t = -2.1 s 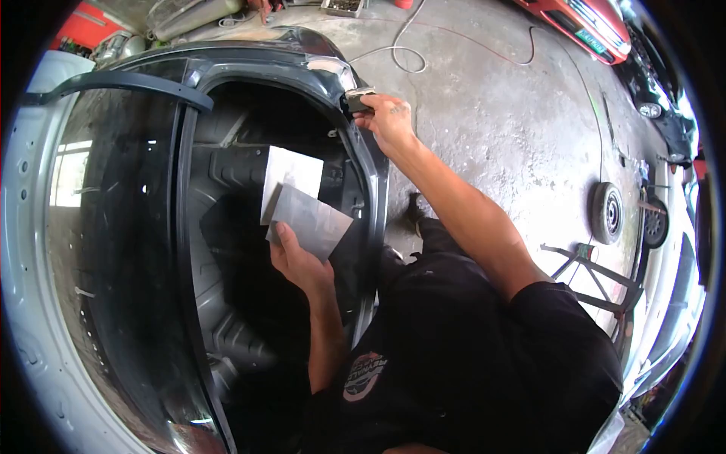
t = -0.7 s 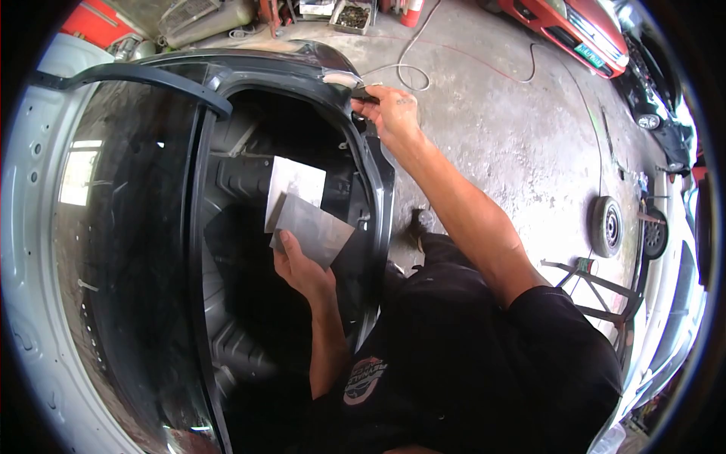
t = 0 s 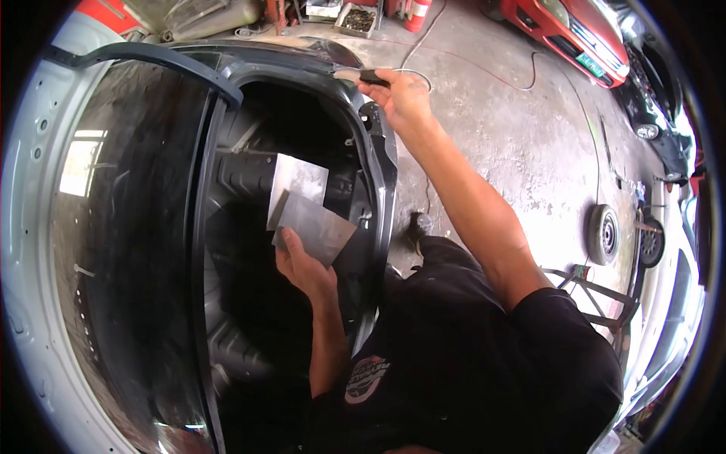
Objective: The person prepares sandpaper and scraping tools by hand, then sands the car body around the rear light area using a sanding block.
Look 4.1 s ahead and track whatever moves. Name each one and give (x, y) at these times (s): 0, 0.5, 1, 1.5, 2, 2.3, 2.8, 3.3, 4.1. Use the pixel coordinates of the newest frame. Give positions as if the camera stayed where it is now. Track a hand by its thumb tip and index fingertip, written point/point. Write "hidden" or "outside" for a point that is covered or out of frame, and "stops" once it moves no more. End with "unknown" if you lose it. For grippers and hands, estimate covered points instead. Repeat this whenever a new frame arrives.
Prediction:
small black filler spreader: (372, 77) (416, 134) (386, 190) (421, 156) (410, 149) (414, 160) (454, 136) (457, 160) (459, 165)
gray metal scraper plate: (314, 229) (332, 209) (340, 188) (341, 185) (358, 182) (372, 175) (380, 167) (422, 168) (415, 161)
shiny metal scraper plate: (298, 185) (316, 165) (332, 135) (314, 129) (337, 140) (343, 128) (359, 119) (410, 105) (404, 92)
left hand: (282, 230)/(290, 216) (292, 207)/(304, 188) (315, 187)/(325, 167) (301, 190)/(306, 167) (322, 184)/(333, 168) (339, 178)/(340, 160) (345, 162)/(350, 147) (403, 150)/(392, 132) (404, 150)/(375, 123)
right hand: (382, 68)/(371, 72) (429, 144)/(414, 127) (416, 198)/(390, 189) (429, 163)/(415, 143) (430, 161)/(414, 140) (438, 169)/(420, 153) (463, 137)/(451, 127) (488, 155)/(471, 150) (463, 155)/(448, 150)

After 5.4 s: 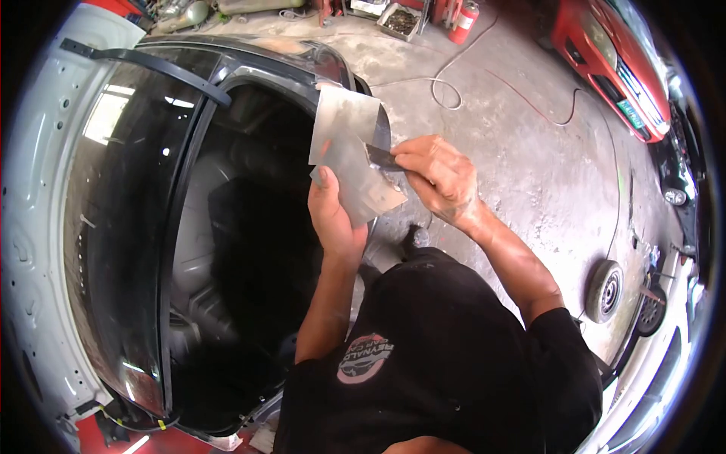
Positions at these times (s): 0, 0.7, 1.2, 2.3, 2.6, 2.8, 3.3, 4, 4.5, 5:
small black filler spreader: (383, 159) (403, 159) (407, 165) (407, 163) (370, 218) (353, 228) hidden hidden hidden hidden
gray metal scraper plate: (358, 182) (361, 189) (357, 189) (312, 203) (283, 240) (278, 264) (308, 250) (296, 211) (281, 208) (305, 211)
shiny metal scraper plate: (345, 120) (363, 123) (348, 128) (299, 149) (261, 191) (256, 220) (296, 202) (324, 191) (360, 229) (360, 204)
left hand: (320, 167)/(335, 143) (329, 166)/(344, 145) (320, 173)/(337, 152) (275, 199)/(294, 181) (246, 241)/(258, 224) (247, 263)/(254, 248) (279, 241)/(290, 225) (267, 210)/(291, 199) (244, 213)/(264, 198) (274, 206)/(287, 192)
right hand: (412, 167)/(401, 160) (427, 161)/(414, 153) (424, 174)/(420, 160) (414, 163)/(410, 150) (373, 222)/(373, 215) (357, 233)/(356, 227) (333, 208)/(320, 205) (344, 222)/(315, 217) (383, 241)/(357, 238) (383, 221)/(353, 215)

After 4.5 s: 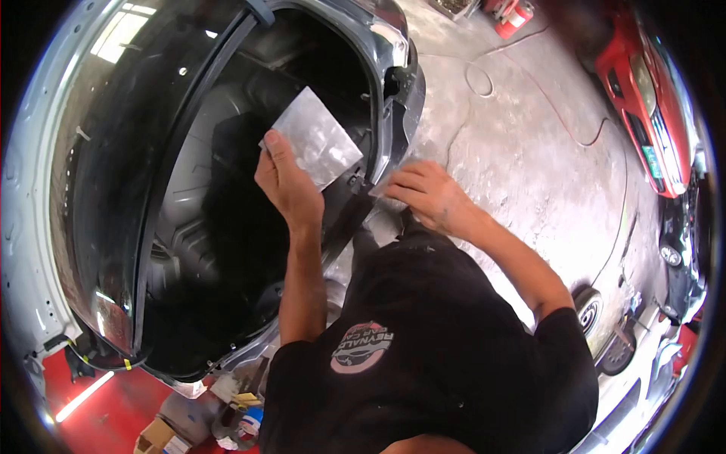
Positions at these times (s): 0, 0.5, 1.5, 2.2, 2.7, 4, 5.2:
gray metal scraper plate: (313, 137) (339, 148) (315, 131) (315, 130) (338, 159) (313, 137) (366, 151)
shiny metal scraper plate: (392, 182) (400, 155) (394, 154) (391, 178) (363, 139) (390, 183) (402, 32)
left hand: (269, 134)/(294, 124) (306, 134)/(322, 123) (272, 121)/(294, 115) (305, 122)/(333, 128) (332, 146)/(354, 149) (264, 130)/(291, 122) (341, 136)/(346, 129)
right hand: (414, 200)/(388, 190) (419, 179)/(392, 164) (427, 183)/(399, 168) (405, 210)/(384, 193) (383, 156)/(366, 129) (405, 201)/(386, 189) (421, 26)/(394, 13)

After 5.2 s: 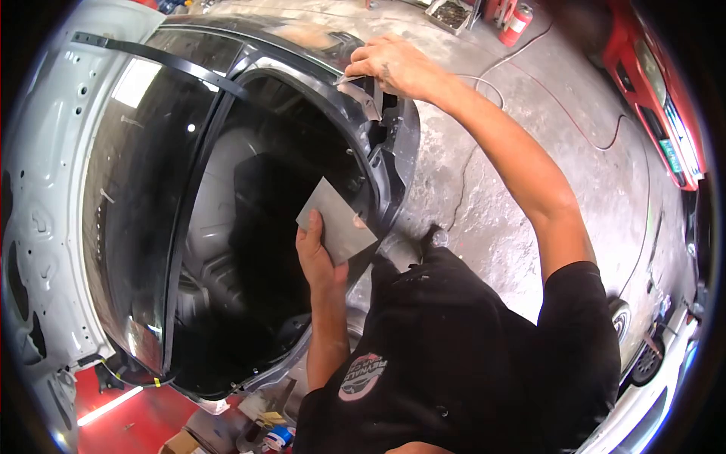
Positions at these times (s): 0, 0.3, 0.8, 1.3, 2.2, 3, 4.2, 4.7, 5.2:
gray metal scraper plate: (336, 221) (331, 223) (332, 225) (334, 207) (341, 206) (340, 216) (342, 200) (316, 213) (316, 223)
shiny metal scraper plate: (363, 91) (406, 121) (390, 103) (423, 140) (393, 136) (384, 132) (412, 196) (379, 223) (367, 214)
left hand: (310, 212)/(319, 201) (304, 214)/(312, 204) (306, 215)/(311, 205) (309, 202)/(317, 190) (318, 197)/(327, 185) (317, 208)/(326, 194) (310, 194)/(321, 179) (283, 213)/(300, 200) (294, 215)/(304, 201)
right hand: (382, 79)/(352, 71) (434, 124)/(405, 114) (414, 122)/(390, 102) (435, 152)/(418, 137) (402, 132)/(398, 126) (393, 128)/(383, 123) (433, 211)/(412, 196) (400, 246)/(370, 236) (396, 232)/(360, 224)

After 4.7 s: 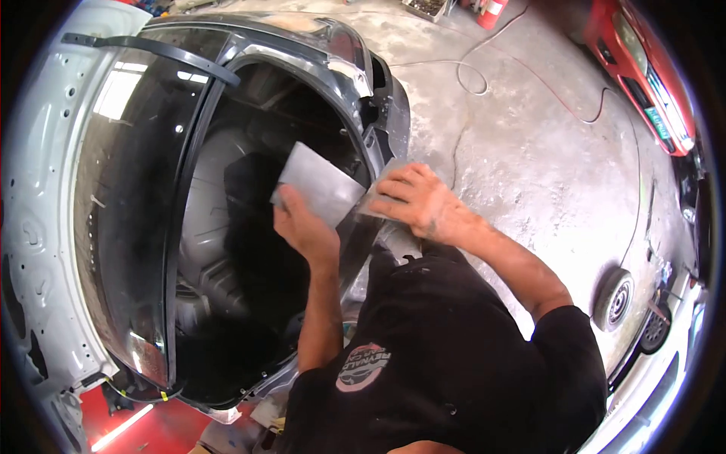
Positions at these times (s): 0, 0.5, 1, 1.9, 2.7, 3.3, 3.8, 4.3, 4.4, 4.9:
small black filler spreader: hidden hidden hidden (362, 212) (306, 210) (320, 210) (361, 198) (371, 97) (367, 87) (357, 82)
gray metal scraper plate: (318, 185) (317, 198) (324, 231) (287, 237) (284, 220) (299, 218) (272, 212) (343, 240) (355, 240) (364, 244)
shiny metal scraper plate: (383, 191) (370, 184) (319, 187) (280, 206) (278, 183) (297, 179) (262, 176) (333, 210) (345, 212) (351, 216)
left hand: (283, 187)/(299, 175) (294, 192)/(303, 177) (301, 226)/(314, 212) (270, 233)/(275, 227) (270, 213)/(274, 202) (286, 208)/(287, 194) (255, 209)/(261, 199) (330, 240)/(330, 232) (341, 241)/(343, 232) (350, 247)/(351, 240)
right hand: (407, 213)/(376, 203) (401, 200)/(364, 194) (325, 179)/(317, 178) (361, 217)/(364, 204) (331, 215)/(302, 212) (343, 224)/(319, 217) (367, 202)/(359, 190) (402, 112)/(367, 109) (404, 103)/(367, 101) (387, 91)/(359, 96)

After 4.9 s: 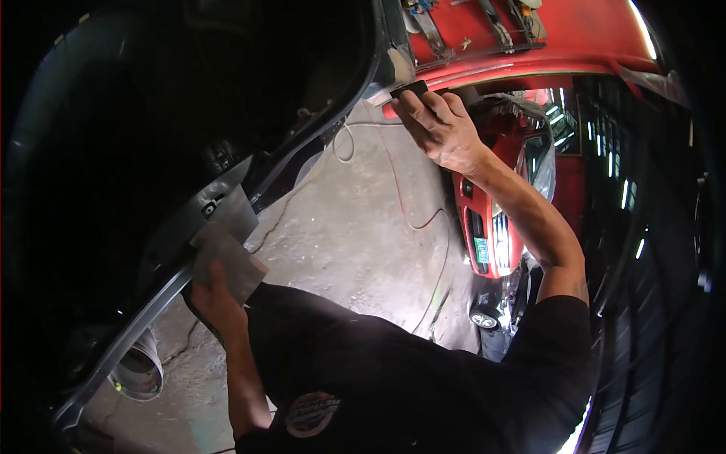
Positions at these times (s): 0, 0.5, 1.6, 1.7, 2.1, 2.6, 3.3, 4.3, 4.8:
small black filler spreader: (408, 92) (411, 91) (410, 95) (407, 92) (404, 165) (377, 214) (350, 197) (376, 120) (384, 110)
gray metal scraper plate: (230, 264) (236, 268) (231, 270) (230, 271) (242, 242) (300, 168) (314, 120) (240, 87) (227, 81)
shiny metal scraper plate: (228, 218) (235, 222) (231, 224) (230, 224) (251, 181) (353, 113) (373, 71) (305, 44) (296, 36)
left hand: (212, 262)/(210, 251) (216, 263)/(217, 252) (213, 268)/(211, 257) (211, 268)/(210, 257) (213, 232)/(212, 216) (279, 128)/(291, 124) (303, 81)/(295, 72) (234, 28)/(232, 42) (217, 23)/(219, 40)
right hand: (418, 124)/(399, 104) (422, 126)/(403, 101) (425, 132)/(405, 107) (423, 129)/(402, 104) (413, 181)/(407, 161) (387, 249)/(392, 222) (365, 241)/(370, 201) (383, 121)/(375, 122) (395, 112)/(384, 108)

